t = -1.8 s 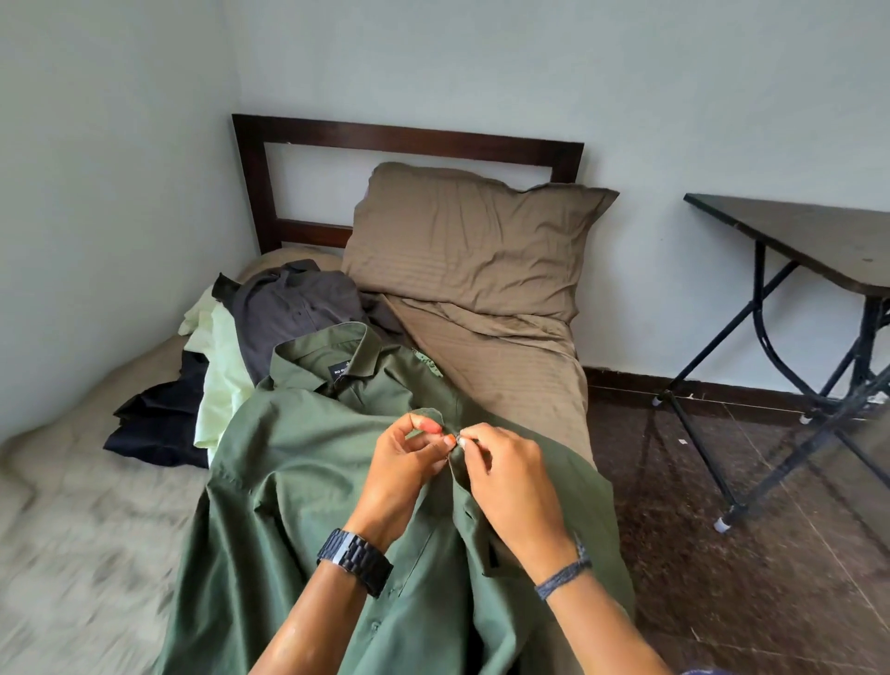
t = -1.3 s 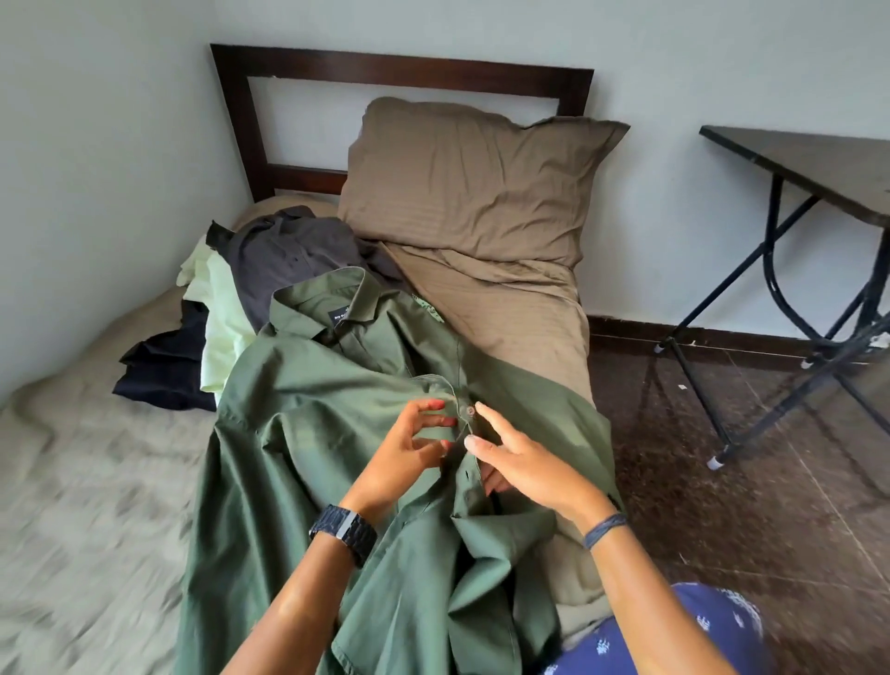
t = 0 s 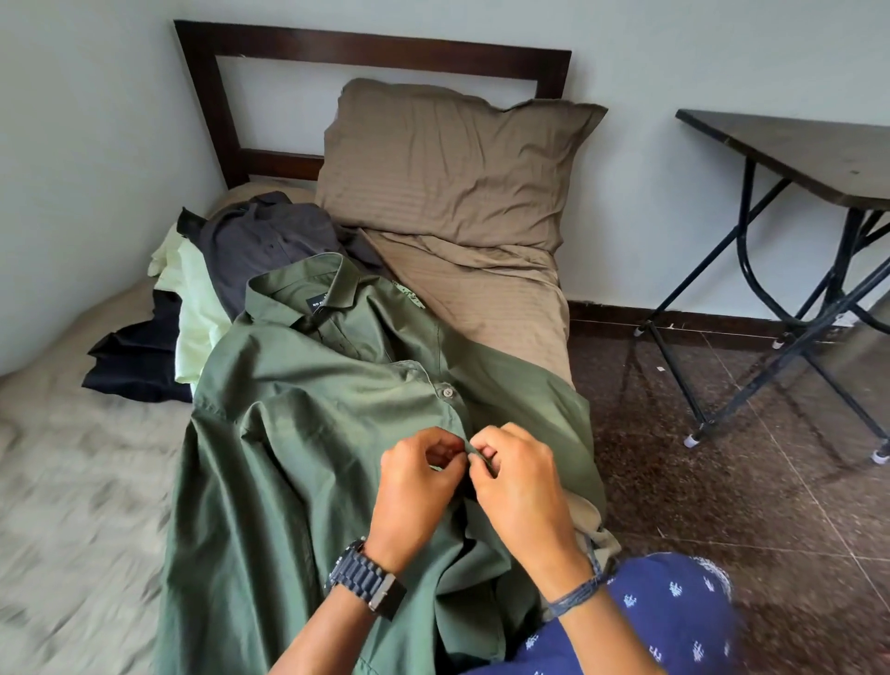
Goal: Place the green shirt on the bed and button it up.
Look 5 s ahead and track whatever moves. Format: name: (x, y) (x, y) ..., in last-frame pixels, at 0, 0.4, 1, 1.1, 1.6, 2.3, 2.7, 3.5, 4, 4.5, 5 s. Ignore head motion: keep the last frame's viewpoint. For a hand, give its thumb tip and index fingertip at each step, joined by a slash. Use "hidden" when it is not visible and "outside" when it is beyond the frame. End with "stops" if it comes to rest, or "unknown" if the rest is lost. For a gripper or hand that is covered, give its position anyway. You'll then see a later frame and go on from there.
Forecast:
green button-up shirt: (378, 445) (381, 448) (381, 449) (381, 449) (379, 451) (377, 450) (379, 451) (375, 453) (380, 465) stops
left hand: (461, 455)/(466, 450) (461, 460)/(461, 450) (459, 464)/(453, 445) (457, 464)/(453, 441) (453, 457)/(438, 441) (447, 456)/(436, 437) (447, 447)/(434, 432) (434, 440)/(419, 440) (434, 536)/(450, 499) (443, 558)/(446, 556) (433, 542)/(431, 535)
right hand: (471, 453)/(469, 458) (467, 456)/(466, 453) (472, 459)/(464, 459) (469, 463)/(463, 460) (466, 460)/(457, 458) (459, 469)/(459, 458) (460, 459)/(460, 456) (455, 447)/(450, 444) (479, 529)/(454, 482) (518, 541)/(518, 539) (543, 539)/(563, 543)

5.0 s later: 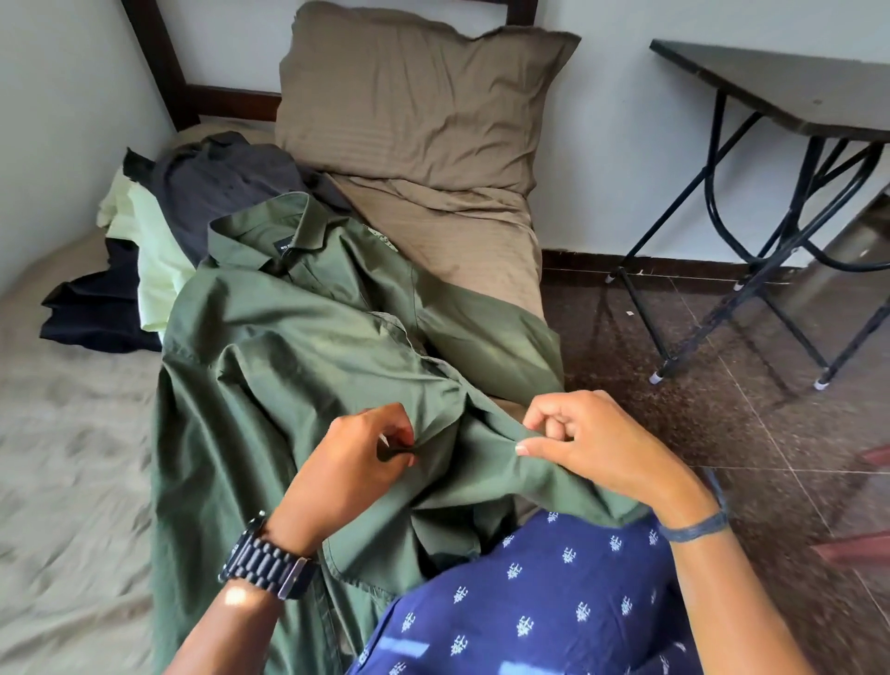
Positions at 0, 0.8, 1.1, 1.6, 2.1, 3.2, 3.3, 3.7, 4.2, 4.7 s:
green button-up shirt: (355, 390) (347, 435) (344, 442) (355, 431) (357, 429) (355, 413) (355, 412) (352, 416) (343, 422) (327, 406)
left hand: (411, 458)/(408, 450) (485, 517)/(479, 503) (500, 515)/(484, 504) (486, 501)/(489, 493) (480, 500)/(477, 483) (465, 464)/(466, 445) (463, 466)/(466, 441) (411, 502)/(450, 491) (388, 475)/(396, 430) (369, 418)/(357, 371)
right hand: (513, 445)/(531, 447) (530, 458)/(531, 461) (496, 493)/(495, 478) (495, 499)/(503, 475) (489, 496)/(499, 465) (480, 457)/(465, 450) (475, 460)/(469, 451) (457, 485)/(452, 490) (437, 486)/(421, 480) (382, 405)/(373, 373)

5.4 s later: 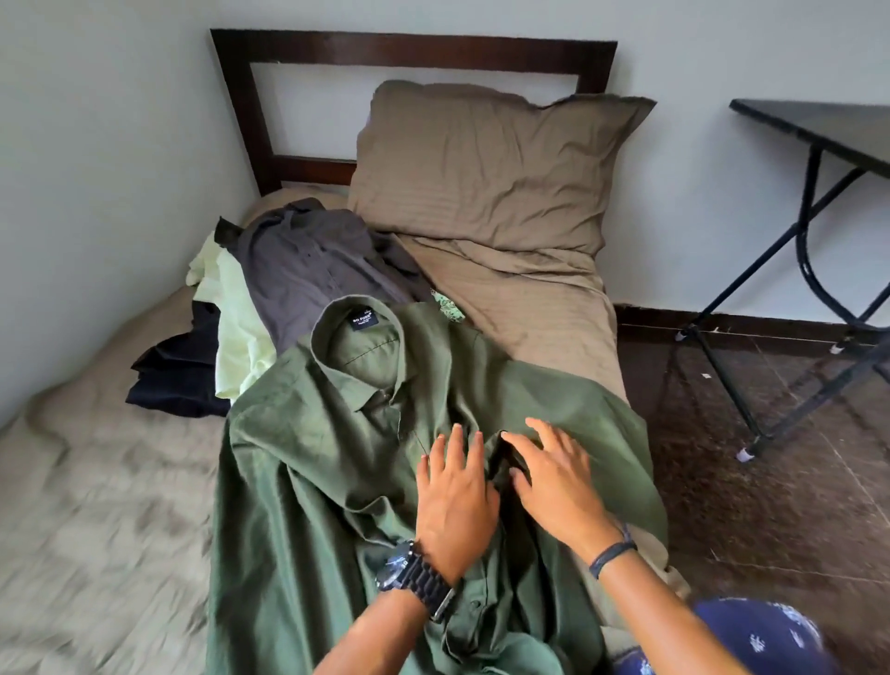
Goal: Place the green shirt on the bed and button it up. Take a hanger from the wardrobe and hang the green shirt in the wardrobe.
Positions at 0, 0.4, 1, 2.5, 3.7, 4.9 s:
green button-up shirt: (410, 487) (472, 477) (480, 420) hidden hidden hidden
left hand: (491, 499)/(477, 459) (550, 496)/(539, 467) (698, 442)/(634, 419) unknown
right hand: (517, 477)/(507, 439) (554, 506)/(541, 483) (819, 491)/(769, 452) unknown

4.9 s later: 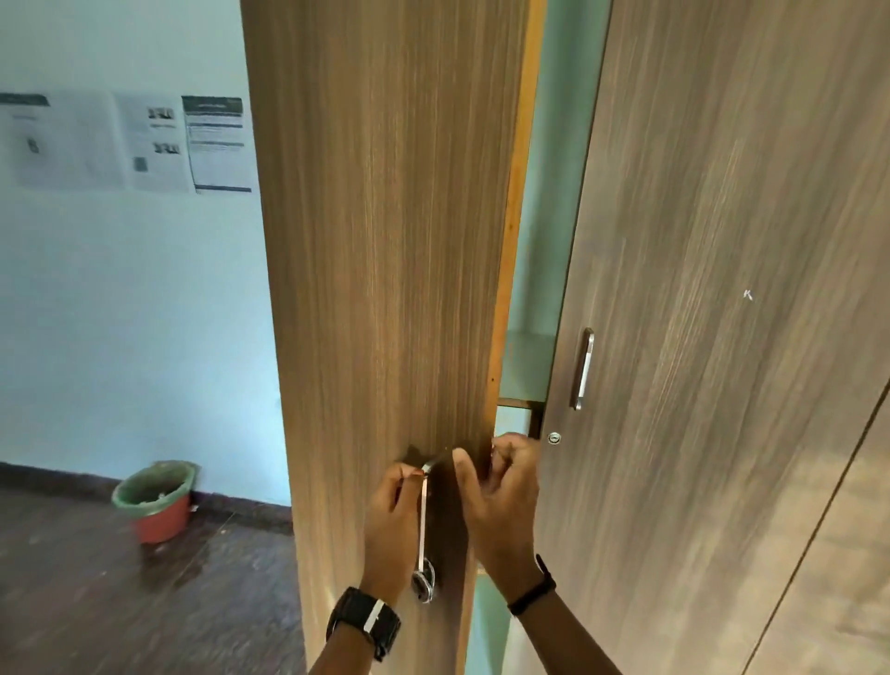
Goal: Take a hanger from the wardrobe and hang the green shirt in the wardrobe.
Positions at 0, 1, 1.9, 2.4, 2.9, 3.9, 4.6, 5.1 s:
wooden wardrobe door: (389, 334) (192, 306) (180, 307) (165, 306) stops
wooden wardrobe door with keyhole: (709, 327) (709, 327) (709, 327) (709, 327) (709, 327) (708, 284) (851, 358) outside
left hand: (417, 469)/(433, 479) outside outside outside (391, 423)/(387, 396) (556, 355)/(556, 351) (729, 476)/(717, 466) outside
right hand: (454, 450)/(483, 450) outside outside (58, 485)/(75, 460) (431, 405)/(431, 393) (575, 359)/(574, 350) (796, 461)/(770, 479) outside

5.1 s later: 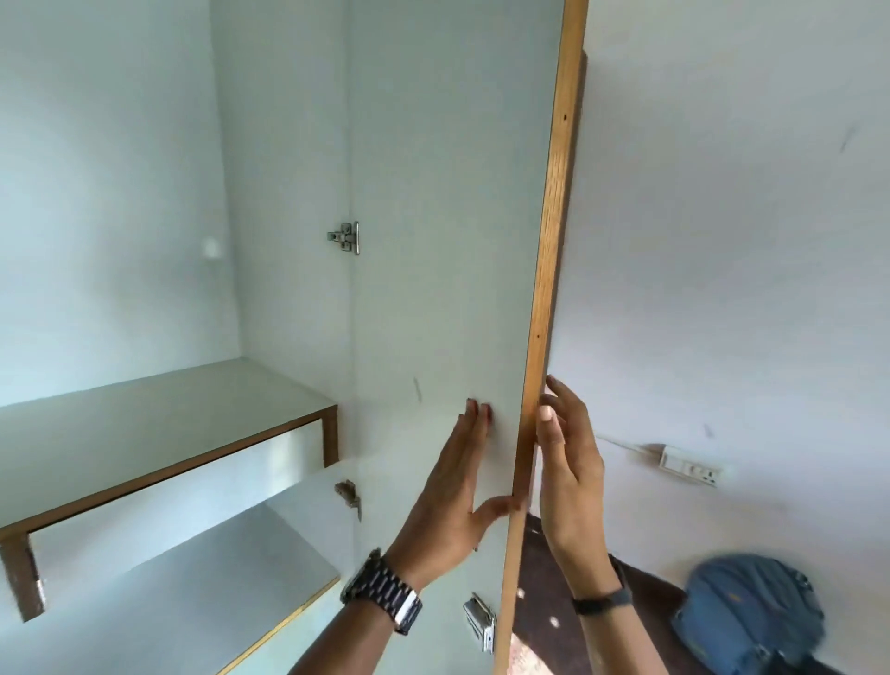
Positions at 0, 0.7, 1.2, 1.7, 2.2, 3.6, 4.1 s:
wooden wardrobe door with keyhole: (452, 320) (477, 293) (473, 314) (473, 314) hidden hidden hidden
left hand: (519, 495)/(484, 403) (583, 424)/(591, 371) (548, 377)/(544, 343) (322, 405)/(312, 376) outside outside outside
right hand: (544, 407)/(541, 378) (631, 356)/(641, 336) (580, 374)/(575, 348) (354, 407)/(344, 382) outside outside outside

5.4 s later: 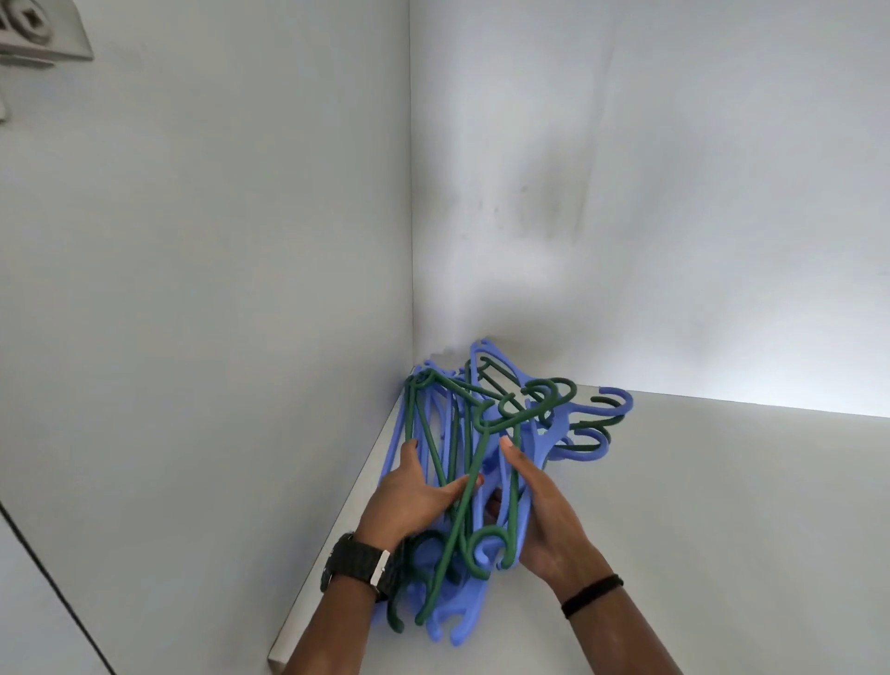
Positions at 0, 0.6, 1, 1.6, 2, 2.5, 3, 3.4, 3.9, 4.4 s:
bunch of blue and green hangers: (473, 466) (500, 488) (515, 502) (624, 554) outside hidden hidden hidden hidden hidden
left hand: (480, 471)/(416, 431) (489, 484)/(426, 455) (490, 492)/(450, 451) (573, 590)/(536, 570) outside unknown
right hand: (491, 441)/(474, 441) (505, 470)/(509, 469) (516, 499)/(527, 486) (666, 620)/(619, 516) outside unknown

